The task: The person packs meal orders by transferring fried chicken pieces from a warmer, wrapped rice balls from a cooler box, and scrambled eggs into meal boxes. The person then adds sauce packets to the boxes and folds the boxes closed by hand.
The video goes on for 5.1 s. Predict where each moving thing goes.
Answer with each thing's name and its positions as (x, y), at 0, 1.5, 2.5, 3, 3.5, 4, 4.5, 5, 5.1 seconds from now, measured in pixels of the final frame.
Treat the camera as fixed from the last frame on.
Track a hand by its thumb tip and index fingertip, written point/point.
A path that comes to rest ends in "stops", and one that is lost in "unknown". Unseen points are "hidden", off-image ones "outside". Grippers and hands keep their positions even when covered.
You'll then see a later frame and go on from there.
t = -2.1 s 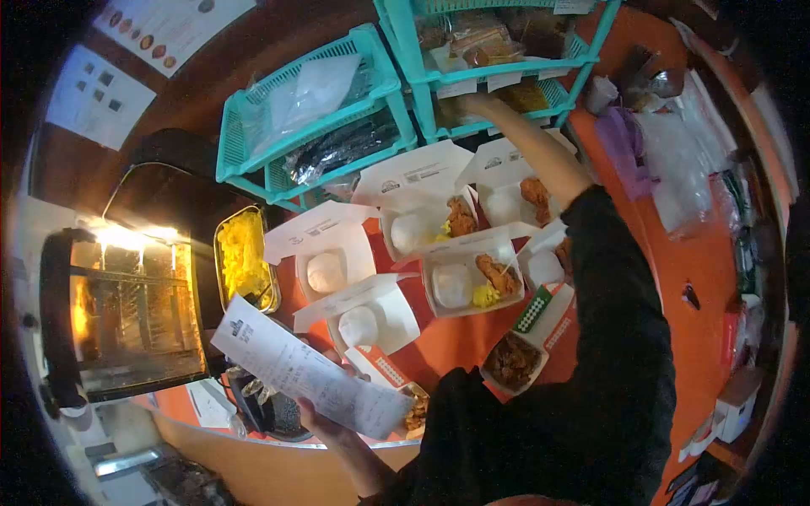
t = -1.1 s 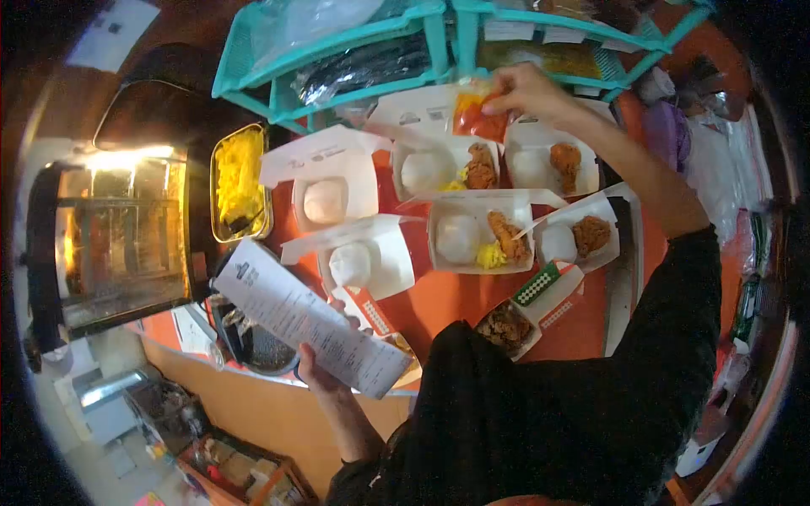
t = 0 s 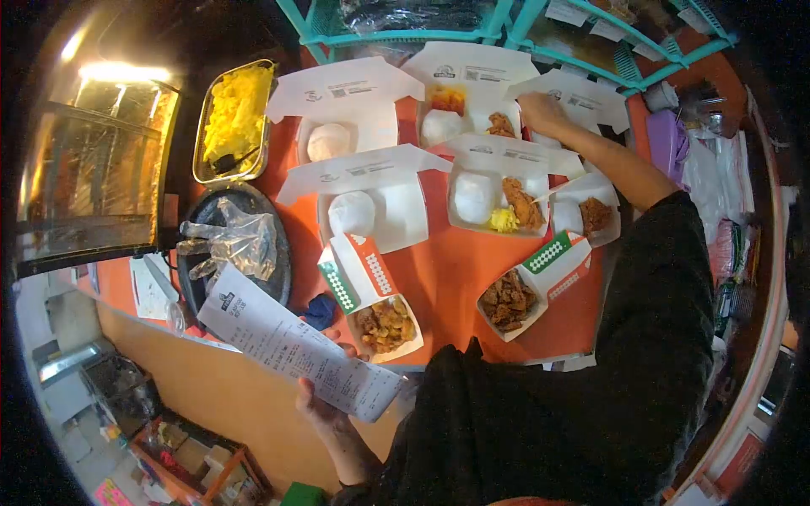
white order receipt: (297, 348) (219, 450) (176, 483) (173, 448) (76, 358) (71, 355) (60, 347) (58, 338) (57, 335)
left hand: (296, 377)/(303, 323) (208, 481)/(207, 415) (187, 500)/(164, 467) (166, 447)/(170, 433) (74, 359)/(77, 351) (69, 354)/(72, 352) (59, 346)/(62, 345) (56, 339)/(60, 341) (55, 336)/(60, 339)
right hand: (527, 110)/(528, 107) (546, 131)/(552, 127) (267, 242)/(273, 230) (144, 365)/(147, 360) (141, 251)/(144, 247) (77, 280)/(78, 278) (62, 304)/(62, 303) (71, 315)/(72, 319) (70, 315)/(71, 320)

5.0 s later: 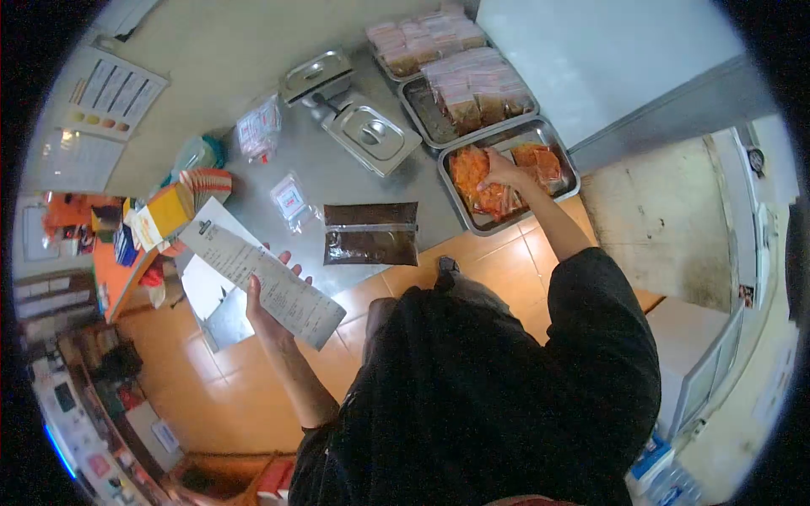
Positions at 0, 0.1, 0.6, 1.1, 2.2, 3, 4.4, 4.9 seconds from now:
white order receipt: (263, 276) (278, 280) (324, 291) (328, 308) (314, 364) (245, 456) (180, 472) (160, 477)
bunch of orange sauce packets: (481, 181) (482, 182) (474, 184) (487, 152) (481, 198) (493, 179) (113, 382) (115, 423)
left hand: (250, 281)/(265, 250) (266, 285)/(278, 254) (312, 288)/(317, 256) (317, 311)/(321, 278) (301, 373)/(301, 342) (239, 461)/(237, 444) (179, 476)/(179, 469) (160, 481)/(160, 476)
right hand: (481, 188)/(486, 156) (480, 191)/(482, 158) (463, 185)/(464, 168) (491, 147)/(486, 138) (476, 197)/(475, 183) (495, 182)/(497, 171) (111, 375)/(113, 376) (114, 418)/(116, 419)

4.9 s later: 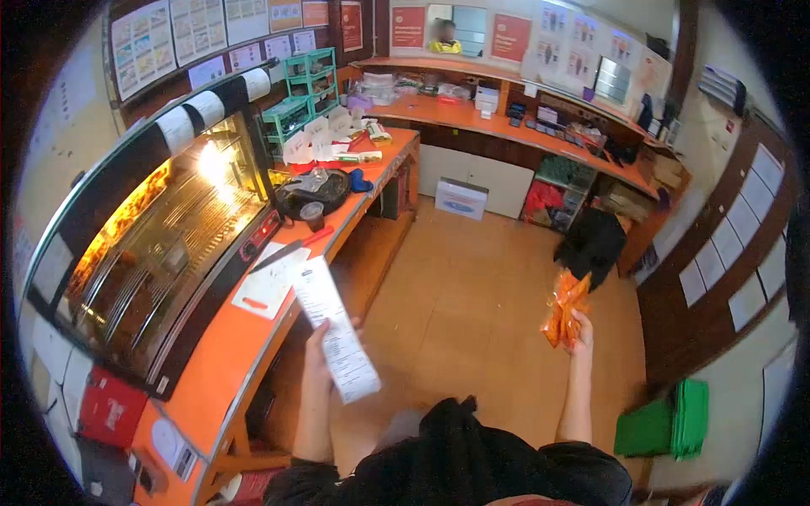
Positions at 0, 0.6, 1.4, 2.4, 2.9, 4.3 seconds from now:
white order receipt: (335, 330) (378, 144) (346, 118) (358, 122) (346, 122) (333, 122)
bunch of orange sauce packets: (566, 307) (480, 141) (350, 104) (300, 132) (308, 118) (308, 118)
orange sauce packet: hidden hidden hidden hidden (342, 113) (336, 145)
left hand: (323, 322)/(345, 317) (368, 138)/(376, 140) (345, 114)/(342, 120) (360, 116)/(355, 127) (347, 117)/(341, 128) (337, 117)/(333, 127)
right hand: (573, 309)/(563, 302) (484, 139)/(479, 141) (352, 102)/(349, 104) (298, 129)/(291, 124) (341, 110)/(338, 111) (308, 114)/(307, 113)

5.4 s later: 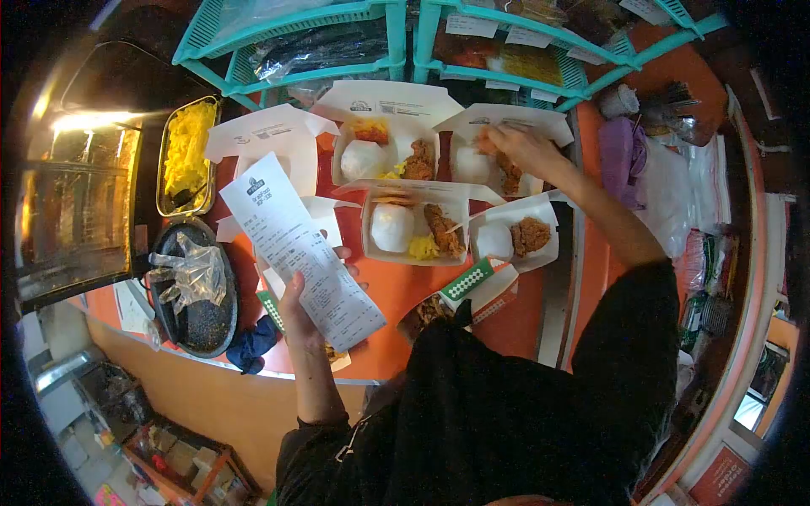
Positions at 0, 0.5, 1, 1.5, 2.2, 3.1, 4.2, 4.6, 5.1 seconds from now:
white order receipt: (301, 253) (302, 258) (316, 269) (329, 272) (339, 213) (217, 380) (142, 382) (156, 390) (152, 382)
dark red sauce packet: hidden (548, 206) (543, 258) (497, 215) hidden (495, 210) stops
black serving scoop: (185, 196) (185, 196) (185, 196) (185, 196) (185, 196) hidden (157, 200) (175, 207) (160, 205)
left hand: (294, 275)/(319, 237) (294, 275)/(317, 238) (310, 286)/(332, 247) (318, 290)/(343, 253) (256, 227)/(368, 170) (179, 410)/(213, 337) (140, 398)/(141, 369) (152, 403)/(156, 377) (147, 395)/(152, 369)
right hand: (506, 145)/(498, 134) (580, 210)/(567, 199) (560, 253)/(557, 242) (516, 220)/(520, 212) (544, 63)/(547, 54) (428, 134)/(445, 116) (172, 200)/(179, 197) (194, 196)/(192, 196) (176, 195)/(181, 200)

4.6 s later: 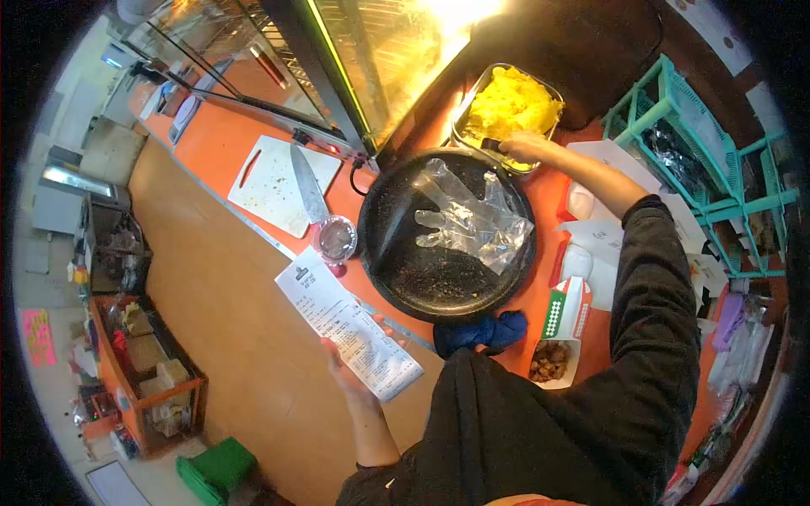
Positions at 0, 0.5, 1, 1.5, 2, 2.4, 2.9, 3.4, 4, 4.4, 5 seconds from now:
white order receipt: (347, 325) (365, 313) (491, 329) (662, 350) (647, 353) (502, 317) (372, 285) (371, 280) (460, 288) (718, 303) (711, 329)
black serving scoop: (495, 145) (519, 136) (706, 308) (691, 341) (703, 337) (672, 190) (490, 124) (511, 152) (649, 165) (735, 299) (707, 304)
portion of scrambled egg: hidden (501, 139) (693, 297) (683, 333) stops
portion of scrambled egg: hidden hidden hidden hidden hidden hidden hidden (507, 162) (645, 151) (736, 293) (715, 319)
left hand: (323, 341)/(356, 306) (337, 328)/(373, 293) (469, 367)/(498, 295) (658, 375)/(671, 324) (645, 368)/(658, 326) (486, 353)/(495, 280) (345, 303)/(376, 257) (346, 294)/(378, 256) (439, 307)/(472, 255) (722, 308)/(716, 308) (715, 327)/(709, 331)
right hand: (513, 154)/(508, 151) (527, 142)/(529, 151) (708, 327)/(702, 331) (687, 354)/(687, 353) (701, 352)/(703, 348) (685, 219)/(681, 217) (502, 145)/(507, 145) (526, 162)/(526, 160) (673, 184)/(668, 195) (743, 308)/(737, 314) (708, 325)/(708, 321)

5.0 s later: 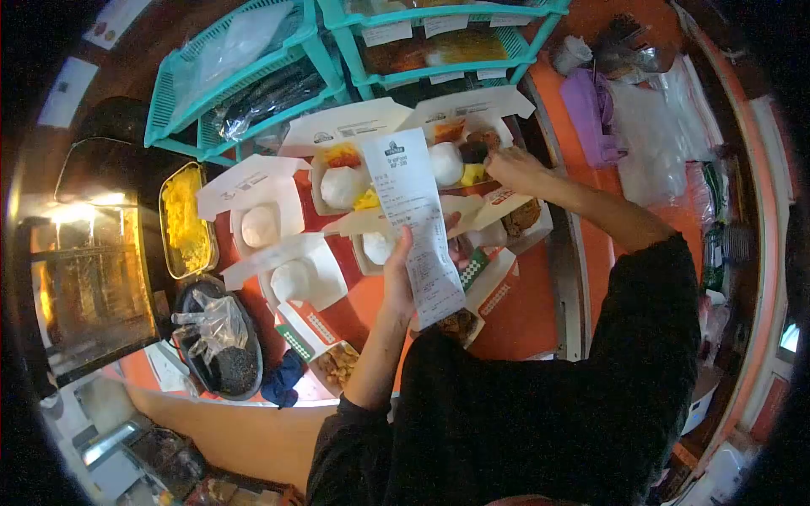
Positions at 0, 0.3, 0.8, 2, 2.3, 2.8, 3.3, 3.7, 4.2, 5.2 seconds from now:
white order receipt: (415, 225) (317, 287) (172, 433) (219, 397) (222, 398) (238, 407) (320, 465) (459, 442) (557, 374) (521, 265)
black serving scoop: (475, 152) (434, 123) hidden hidden hidden hidden hidden hidden hidden hidden
left hand: (400, 226)/(435, 218) (279, 292)/(336, 241) (159, 452)/(159, 393) (174, 389)/(212, 360) (171, 383)/(222, 373) (171, 375)/(217, 382) (220, 437)/(313, 470) (361, 443)/(513, 406) (564, 329)/(618, 307) (513, 290)/(513, 263)
right hand: (500, 173)/(500, 167) (456, 140)/(459, 144) (191, 249)/(200, 241) (415, 235)/(413, 202) (439, 339)/(432, 303) (435, 404)/(436, 371) outside/(434, 482) (459, 493)/(494, 466) (540, 422)/(561, 393) (533, 309)/(545, 296)

